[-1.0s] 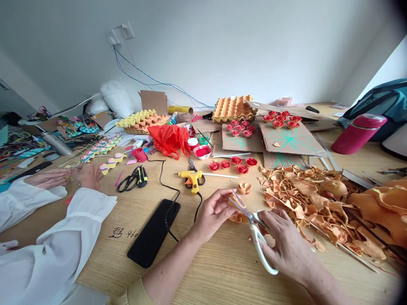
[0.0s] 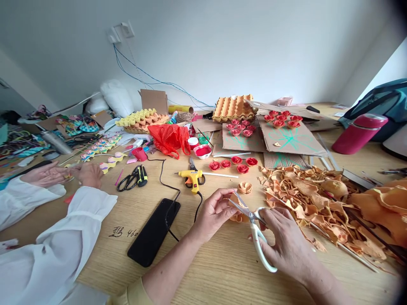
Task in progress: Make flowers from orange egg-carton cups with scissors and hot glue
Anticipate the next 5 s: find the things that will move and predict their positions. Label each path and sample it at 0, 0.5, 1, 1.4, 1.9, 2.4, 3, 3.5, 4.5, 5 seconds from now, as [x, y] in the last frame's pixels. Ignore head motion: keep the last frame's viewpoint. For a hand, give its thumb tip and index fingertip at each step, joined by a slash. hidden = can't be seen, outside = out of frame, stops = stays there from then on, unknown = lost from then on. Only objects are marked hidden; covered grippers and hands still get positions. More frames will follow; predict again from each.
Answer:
white-handled scissors: [255, 223] [256, 225] [255, 224] [255, 223] [255, 225] [254, 223] [255, 222] [255, 224] [262, 219] [256, 223]
left hand: [239, 208]/[236, 193] [237, 208]/[235, 191] [232, 203]/[233, 190] [238, 207]/[236, 192] [236, 207]/[235, 188] [230, 201]/[233, 189] [237, 207]/[236, 192] [238, 209]/[235, 194] [229, 203]/[235, 190] [228, 201]/[229, 190]
right hand: [254, 233]/[262, 234] [253, 233]/[267, 241] [253, 232]/[264, 237] [255, 235]/[263, 236] [253, 233]/[266, 241] [251, 230]/[265, 238] [253, 232]/[261, 233] [254, 234]/[264, 237] [258, 224]/[268, 234] [254, 232]/[264, 237]

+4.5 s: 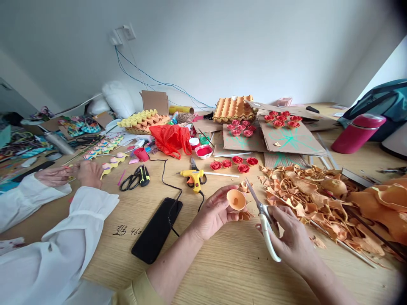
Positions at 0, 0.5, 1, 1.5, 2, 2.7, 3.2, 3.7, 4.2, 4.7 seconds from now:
white-handled scissors: [263, 217] [257, 220] [254, 221] [254, 222] [254, 221] [271, 209] [274, 208] [268, 209] [260, 216] [261, 222]
orange egg-carton cup: [236, 200] [234, 198] [232, 199] [232, 197] [229, 197] [228, 206] [236, 207] [240, 204] [235, 202] [234, 203]
left hand: [231, 201]/[237, 189] [230, 199]/[231, 188] [241, 207]/[234, 194] [237, 203]/[234, 190] [236, 204]/[234, 189] [237, 204]/[238, 190] [249, 218]/[242, 199] [244, 214]/[245, 192] [241, 208]/[241, 191] [229, 201]/[240, 191]
right hand: [259, 222]/[269, 231] [255, 229]/[265, 234] [253, 232]/[262, 234] [251, 231]/[266, 238] [252, 227]/[267, 238] [262, 213]/[263, 219] [271, 209]/[264, 220] [267, 214]/[264, 228] [253, 223]/[261, 233] [264, 227]/[259, 243]

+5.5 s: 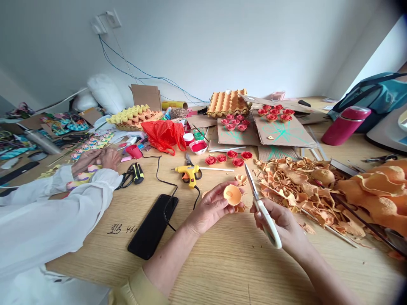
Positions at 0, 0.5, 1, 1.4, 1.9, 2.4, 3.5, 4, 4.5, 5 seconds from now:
white-handled scissors: [260, 203] [251, 209] [250, 209] [250, 210] [255, 208] [259, 214] [258, 207] [250, 211] stops
left hand: [229, 201]/[237, 185] [226, 195]/[232, 191] [225, 195]/[231, 192] [226, 195]/[232, 192] [224, 195]/[234, 189] [218, 191]/[232, 188] [230, 197]/[231, 184] [231, 197]/[228, 184] [234, 200]/[230, 185] [234, 200]/[229, 184]
right hand: [253, 212]/[255, 221] [248, 216]/[254, 219] [248, 219]/[252, 219] [247, 218]/[256, 224] [248, 215]/[255, 223] [265, 212]/[255, 235] [256, 215]/[252, 226] [246, 220]/[251, 223] [247, 219]/[254, 221] [250, 220]/[261, 226]

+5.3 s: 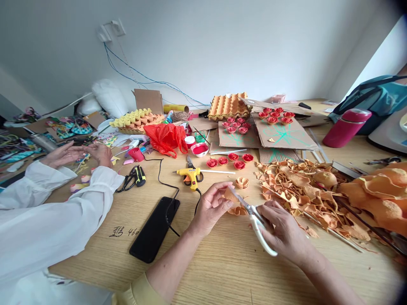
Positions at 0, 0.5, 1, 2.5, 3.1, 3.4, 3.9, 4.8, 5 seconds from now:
white-handled scissors: [252, 214] [251, 213] [252, 214] [265, 206] [271, 199] [264, 204] [267, 198] [265, 193] [265, 193]
orange egg-carton cup: [231, 195] [230, 194] [229, 194] [231, 191] [233, 195] [229, 193] [208, 179] [216, 184] [213, 181]
left hand: [234, 202]/[230, 186] [234, 201]/[229, 185] [233, 201]/[229, 185] [230, 197]/[230, 182] [237, 206]/[233, 187] [235, 204]/[228, 183] [211, 185]/[208, 172] [217, 190]/[216, 176] [213, 186]/[212, 174]
right hand: [252, 221]/[266, 232] [250, 221]/[260, 226] [250, 222]/[262, 227] [259, 213]/[263, 221] [263, 208]/[263, 215] [257, 213]/[261, 221] [260, 206]/[262, 212] [265, 202]/[271, 208] [266, 202]/[272, 208]

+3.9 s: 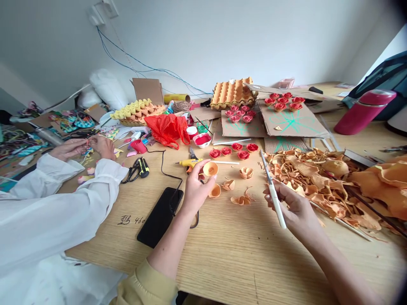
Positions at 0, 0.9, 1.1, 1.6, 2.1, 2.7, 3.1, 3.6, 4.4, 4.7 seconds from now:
white-handled scissors: [272, 188] [269, 182] [270, 183] [276, 184] [285, 221] [290, 217] [295, 219] stops
orange egg-carton cup: [211, 169] [219, 174] [215, 171] [208, 179] [212, 190] [214, 190] [213, 189] [214, 187] [216, 176] [216, 176]
thin wooden stick: [345, 224] [345, 224] [345, 224] [345, 224] [345, 224] [345, 224] [327, 211] [311, 206] [318, 212] [305, 212]
left hand: [214, 176]/[211, 162] [220, 180]/[219, 167] [216, 177]/[215, 164] [211, 183]/[211, 172] [214, 194]/[216, 183] [215, 198]/[217, 185] [215, 195]/[217, 184] [216, 192]/[216, 180] [218, 181]/[218, 167] [235, 192]/[241, 186]
right hand: [265, 196]/[267, 201] [269, 192]/[276, 198] [271, 192]/[277, 197] [278, 194]/[283, 199] [286, 231]/[294, 232] [291, 226]/[298, 224] [338, 215]/[337, 218] [339, 222]/[342, 228] [308, 240]/[325, 249] [298, 241]/[317, 253]

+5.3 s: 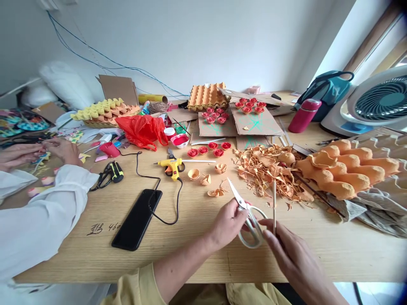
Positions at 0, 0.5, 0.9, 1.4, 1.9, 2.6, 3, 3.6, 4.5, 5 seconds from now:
white-handled scissors: [245, 209] [192, 188] [192, 190] [194, 192] [201, 197] [242, 203] [255, 194] [258, 188] [254, 189] [253, 185]
thin wooden stick: [275, 206] [239, 199] [234, 198] [245, 188] [277, 179] [266, 186] [281, 193] stops
left hand: [253, 208]/[251, 206] [194, 185]/[197, 185] [195, 187]/[197, 188] [197, 189]/[199, 189] [204, 192]/[206, 195] [245, 201]/[249, 202] [252, 196]/[252, 189] [211, 173]/[214, 171] [179, 172]/[173, 179] [171, 170]/[169, 177]
right hand: [264, 233]/[260, 232] [250, 214]/[247, 219] [249, 209]/[244, 211] [255, 197]/[250, 198] [281, 196]/[281, 196] [277, 199]/[276, 205] [260, 204]/[262, 204] [258, 205]/[263, 201] [257, 198]/[260, 196] [258, 199]/[258, 193]

